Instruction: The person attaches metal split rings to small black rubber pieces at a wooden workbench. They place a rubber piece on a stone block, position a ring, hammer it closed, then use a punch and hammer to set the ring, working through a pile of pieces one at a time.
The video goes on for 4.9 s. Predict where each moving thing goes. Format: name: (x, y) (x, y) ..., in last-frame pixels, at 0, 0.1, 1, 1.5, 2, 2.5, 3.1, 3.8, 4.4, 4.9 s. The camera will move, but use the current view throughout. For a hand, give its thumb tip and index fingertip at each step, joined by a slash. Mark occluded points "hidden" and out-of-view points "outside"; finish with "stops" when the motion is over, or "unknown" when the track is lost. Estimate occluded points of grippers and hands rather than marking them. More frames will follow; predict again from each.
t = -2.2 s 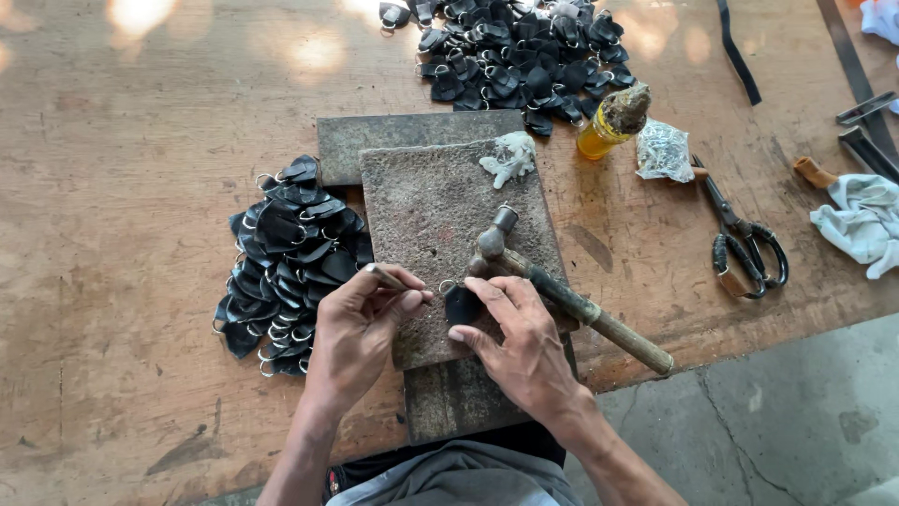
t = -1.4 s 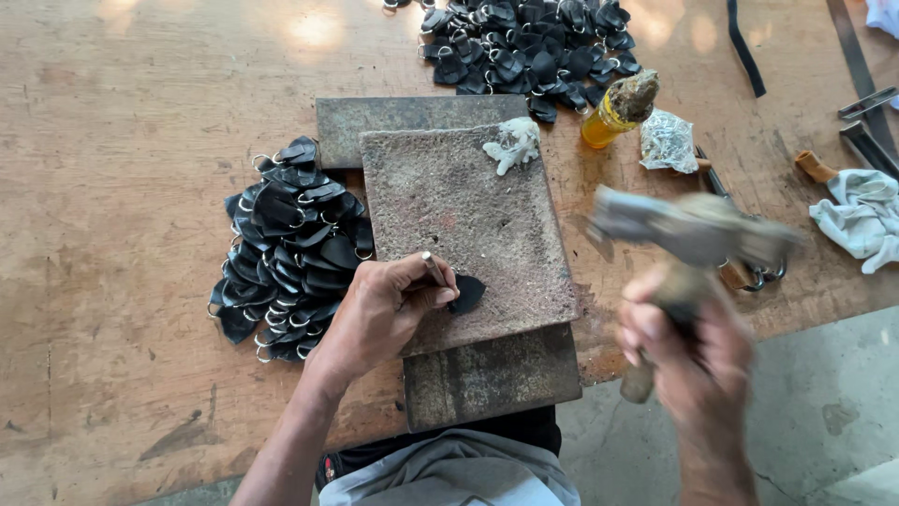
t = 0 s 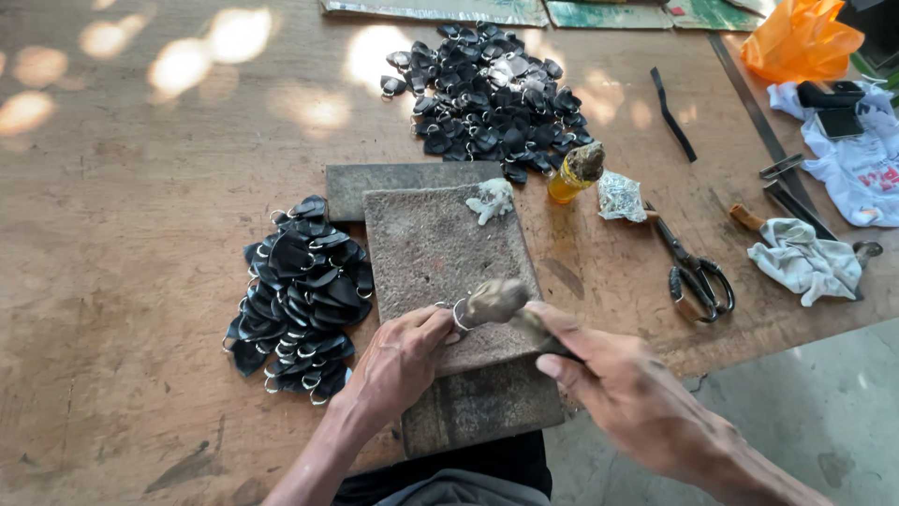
ball-peen hammer: (541, 333) (573, 322) (604, 321) (835, 336) (572, 311) (573, 323) (597, 318) (663, 314) (587, 316) (574, 318)
thin metal punch: (452, 319) (450, 319) (455, 297) (472, 306) (463, 295) (410, 304) (458, 298) (472, 313) (445, 298) (421, 324)
left hand: (437, 338)/(453, 324) (447, 332)/(446, 324) (467, 313)/(456, 312) (451, 312)/(462, 312) (450, 313)/(444, 317) (419, 303)/(420, 296) (468, 317)/(462, 318) (462, 323)/(470, 313) (453, 310)/(440, 317) (433, 334)/(418, 314)
right hand: (550, 371)/(535, 318) (572, 365)/(556, 324) (602, 363)/(596, 306) (873, 338)/(821, 331) (568, 347)/(563, 287) (552, 334)/(535, 287) (584, 344)/(590, 295) (666, 358)/(680, 306) (584, 358)/(577, 298) (539, 330)/(524, 294)

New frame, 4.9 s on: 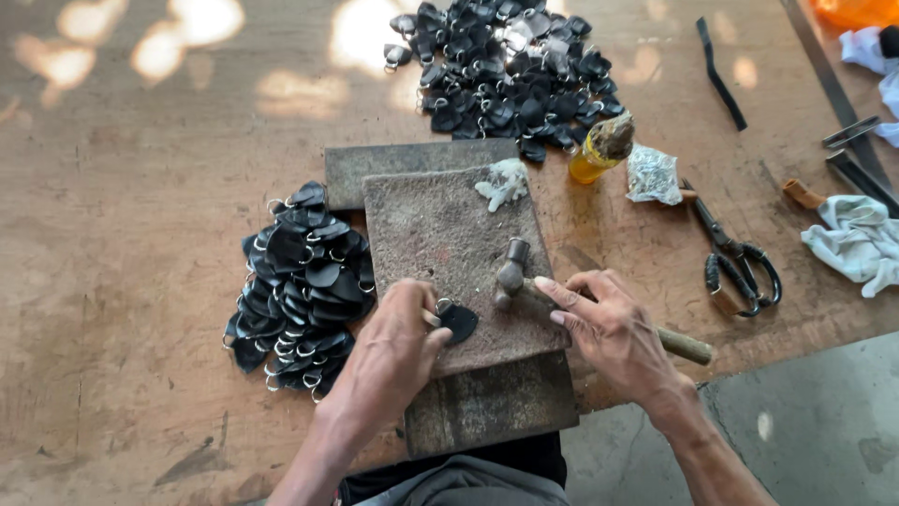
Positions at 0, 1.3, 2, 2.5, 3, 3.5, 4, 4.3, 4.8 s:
thin metal punch: (428, 316) (403, 285) (422, 284) (425, 281) (326, 240) (346, 267) (378, 275) (373, 268) (380, 256)
black rubber piece with ring: (458, 323) (464, 304) (466, 308) (459, 308) (410, 283) (308, 220) (167, 242) stops
black rubber piece with ring: hidden hidden hidden hidden hidden hidden hidden (339, 184) (473, 295)
left hand: (442, 325)/(426, 306) (439, 298)/(443, 294) (443, 292)/(443, 308) (446, 291)/(442, 301) (350, 242)/(337, 261) (348, 247)/(331, 267) (373, 260)/(363, 228) (365, 255)/(350, 221) (381, 278)/(393, 259)
right hand: (556, 321)/(540, 284) (470, 314)/(467, 302) (468, 313)/(461, 307) (484, 299)/(458, 299) (433, 283)/(422, 272) (331, 218)/(317, 216) (363, 217)/(335, 197) (350, 187)/(340, 177) (487, 288)/(481, 270)

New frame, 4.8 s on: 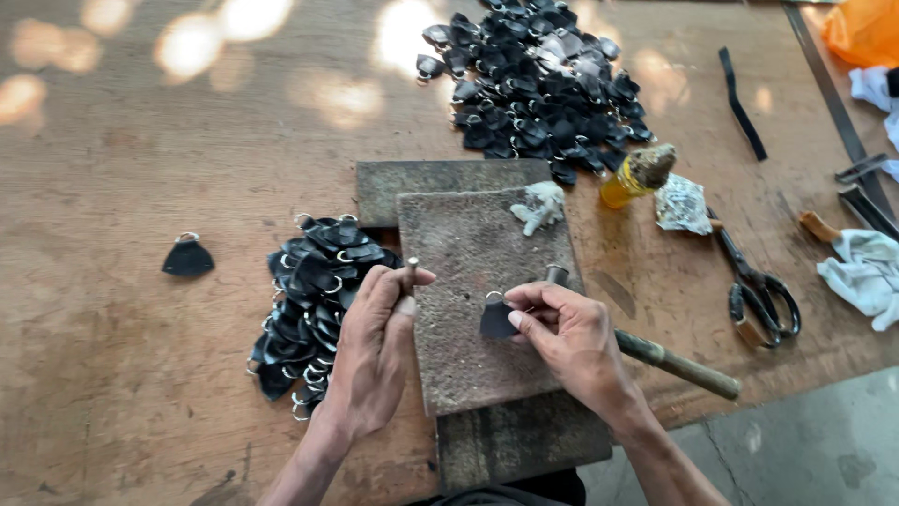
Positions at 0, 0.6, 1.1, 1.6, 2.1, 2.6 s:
ball-peen hammer: (629, 344) (629, 344) (629, 344) (629, 344) (629, 344) (661, 356)
thin metal punch: (410, 278) (426, 308) (415, 314) (418, 312) (445, 312) (479, 301)
black rubber piece with ring: (499, 319) (492, 325) (482, 326) (486, 337) (493, 333) (494, 337)
left hand: (411, 301)/(423, 282) (448, 322)/(444, 313) (440, 323)/(435, 316) (440, 325)/(439, 315) (475, 327)/(473, 316) (497, 319)/(496, 317)
right hand: (512, 312)/(506, 293) (488, 353)/(480, 292) (482, 355)/(493, 304) (472, 354)/(476, 299) (531, 352)/(545, 284) (623, 369)/(626, 354)

